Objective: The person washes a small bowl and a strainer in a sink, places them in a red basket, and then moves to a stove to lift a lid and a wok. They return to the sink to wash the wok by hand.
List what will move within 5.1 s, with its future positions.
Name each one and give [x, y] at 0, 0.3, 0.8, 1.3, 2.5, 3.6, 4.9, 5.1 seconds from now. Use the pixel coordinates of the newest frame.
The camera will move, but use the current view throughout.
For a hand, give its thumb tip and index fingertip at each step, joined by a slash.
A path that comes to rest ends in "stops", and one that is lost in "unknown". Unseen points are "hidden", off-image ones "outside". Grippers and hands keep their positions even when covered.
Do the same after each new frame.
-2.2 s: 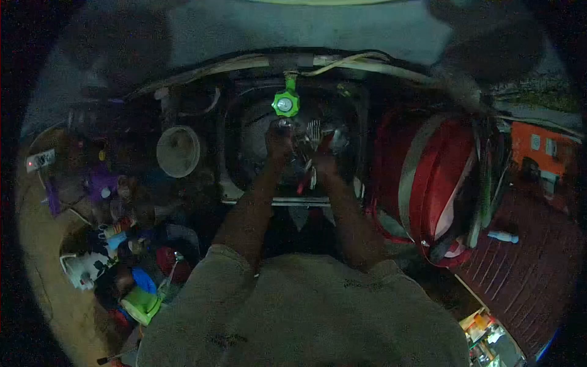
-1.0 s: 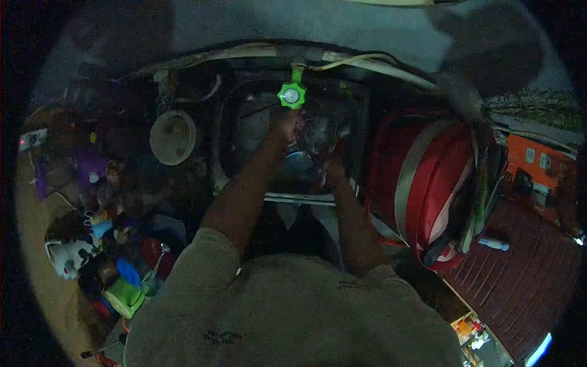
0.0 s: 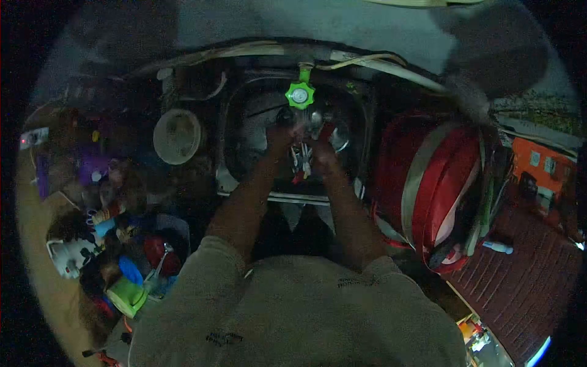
bunch of cutlery with red utensil: [304, 154] [308, 151] [304, 156] [310, 150] [308, 146] [308, 147] [308, 139] [306, 139]
left hand: [299, 120]/[295, 124] [298, 118]/[296, 123] [297, 125]/[293, 119] [304, 115]/[300, 110] [297, 121]/[294, 116] [304, 117]/[301, 112] [307, 114]/[300, 105] [309, 114]/[300, 104]
right hand: [305, 137]/[302, 135] [307, 136]/[304, 135] [315, 141]/[305, 139] [310, 154]/[311, 144] [310, 144]/[311, 146] [316, 160]/[310, 155] [308, 138]/[309, 133] [303, 138]/[306, 136]

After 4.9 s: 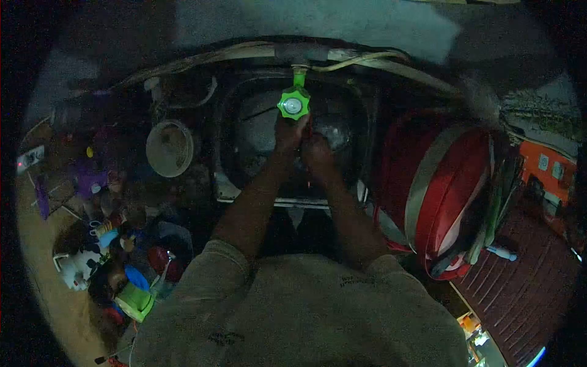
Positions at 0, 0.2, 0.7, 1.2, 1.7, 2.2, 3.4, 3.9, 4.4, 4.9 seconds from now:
bunch of cutlery with red utensil: [305, 142] [304, 141] [307, 143] [307, 126] [315, 122] [289, 131] [309, 132] [221, 195] [165, 260] [160, 258]
left hand: [304, 117]/[296, 107] [305, 117]/[296, 106] [312, 118]/[315, 115] [302, 131]/[290, 117] [306, 130]/[296, 122] [300, 123]/[301, 123] [304, 139]/[299, 132] [220, 198]/[219, 194] [161, 260]/[157, 254] [164, 258]/[157, 250]
right hand: [306, 141]/[307, 135] [301, 140]/[304, 137] [298, 148]/[305, 135] [293, 130]/[299, 125] [308, 124]/[308, 123] [298, 143]/[300, 146] [314, 123]/[308, 123] [310, 130]/[309, 132] [303, 158]/[306, 144] [300, 162]/[308, 150]

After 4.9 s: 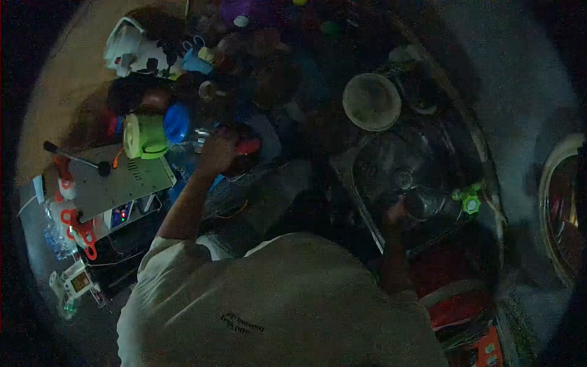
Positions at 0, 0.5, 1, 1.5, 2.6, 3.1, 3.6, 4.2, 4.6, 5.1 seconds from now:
small light blue strainer: hidden hidden hidden hidden [434, 231] [407, 224] [409, 182] [411, 205] [401, 192] [415, 206]
left hand: [236, 148]/[235, 135] [227, 158]/[226, 149] [225, 157]/[227, 148] [227, 158]/[226, 148] [393, 229]/[397, 219] [400, 193]/[408, 184] [400, 170]/[412, 159] [408, 206]/[412, 200] [452, 193]/[454, 174] [459, 207]/[482, 203]
right hand: [387, 199]/[396, 196] [394, 195]/[406, 193] [411, 179]/[419, 177] [417, 183]/[423, 179] [426, 227]/[442, 230] [412, 233]/[406, 230] [411, 213]/[405, 208] [410, 203]/[411, 197] [414, 190]/[407, 178] [417, 215]/[422, 211]

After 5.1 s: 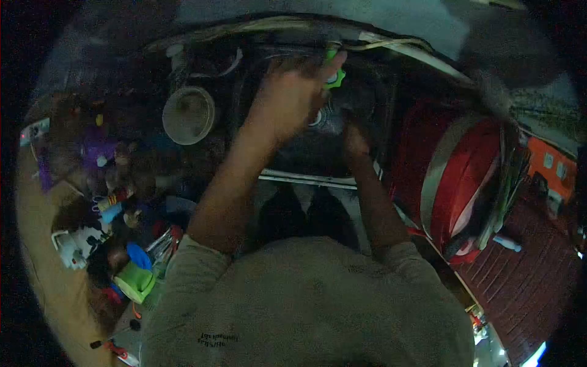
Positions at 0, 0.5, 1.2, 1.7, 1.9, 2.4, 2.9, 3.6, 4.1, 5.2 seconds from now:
small light blue strainer: [336, 124] [275, 158] [163, 232] stops
dark metal mesh strainer: hidden hidden hidden [296, 130] [294, 133] [308, 121] [316, 110] [314, 112] [321, 111] [314, 107]
small dish scrubber: hidden hidden hidden hidden [190, 114] [190, 130] [307, 110] [299, 117] [319, 128] [292, 112]
left hand: [325, 91]/[338, 59] [255, 179]/[253, 159] [156, 245]/[149, 240] [188, 113]/[187, 109] [201, 110]/[197, 99] [201, 118]/[194, 113] [314, 110]/[313, 106] [309, 120]/[305, 115] [331, 134]/[325, 129] [294, 118]/[293, 108]
right hand: [341, 130]/[345, 122] [280, 168]/[278, 157] [310, 138]/[313, 135] [292, 131]/[293, 121] [304, 119]/[306, 108] [311, 133]/[312, 122] [316, 127]/[317, 120] [320, 127]/[322, 118] [326, 128]/[329, 121] [321, 107]/[312, 109]

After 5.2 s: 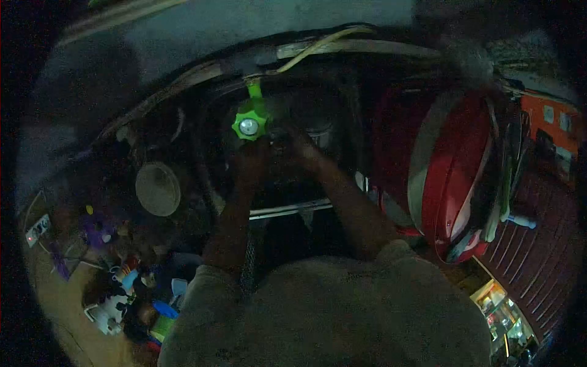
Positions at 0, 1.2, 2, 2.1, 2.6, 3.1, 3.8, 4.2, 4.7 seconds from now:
round steel bowl: [310, 112] [310, 112] [310, 112] [310, 112] [310, 112] [310, 112] [309, 127] [286, 156] [296, 137]
dark metal mesh strainer: [277, 133] [279, 136] [281, 121] [263, 129] [277, 153] [284, 139] hidden hidden hidden
small dish scrubber: [257, 145] [258, 159] [250, 160] [264, 152] [266, 164] [152, 183] [247, 152] [292, 126] [292, 124]
left hand: [261, 150]/[256, 140] [261, 152]/[255, 152] [269, 159]/[262, 149] [267, 154]/[263, 148] [278, 170]/[274, 170] [157, 189]/[152, 184] [254, 155]/[247, 147] [306, 125]/[303, 113] [313, 130]/[307, 119]
right hand: [283, 131]/[276, 135] [302, 138]/[305, 126] [283, 146]/[283, 141] [279, 151]/[281, 145] [288, 143]/[285, 131] [311, 139]/[315, 131] [323, 147]/[326, 141] [310, 164]/[311, 159] [313, 141]/[313, 134]

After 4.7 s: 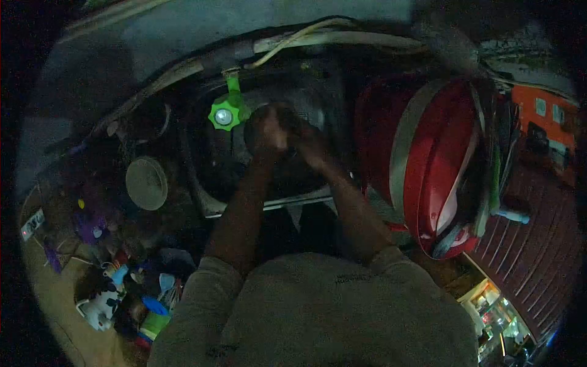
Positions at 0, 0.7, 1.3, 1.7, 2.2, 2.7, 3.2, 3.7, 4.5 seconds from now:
round steel bowl: [273, 130] [295, 118] [278, 138] [275, 131] [269, 126] [261, 135] [250, 159] [242, 143] [276, 137]
small dish scrubber: [272, 119] [260, 130] [265, 131] [249, 127] [137, 195] hidden hidden hidden hidden
left hand: [293, 124]/[288, 113] [267, 131]/[259, 127] [277, 137]/[276, 129] [263, 127]/[258, 121] [139, 192]/[132, 188] [212, 162]/[207, 157] [249, 125]/[249, 132] [246, 166]/[242, 166] [237, 122]/[214, 105]
right hand: [293, 135]/[294, 129] [316, 124]/[315, 113] [295, 137]/[294, 130] [300, 136]/[303, 131] [290, 139]/[297, 129] [280, 146]/[275, 135] [276, 150]/[270, 145] [279, 144]/[274, 127] [265, 122]/[266, 114]

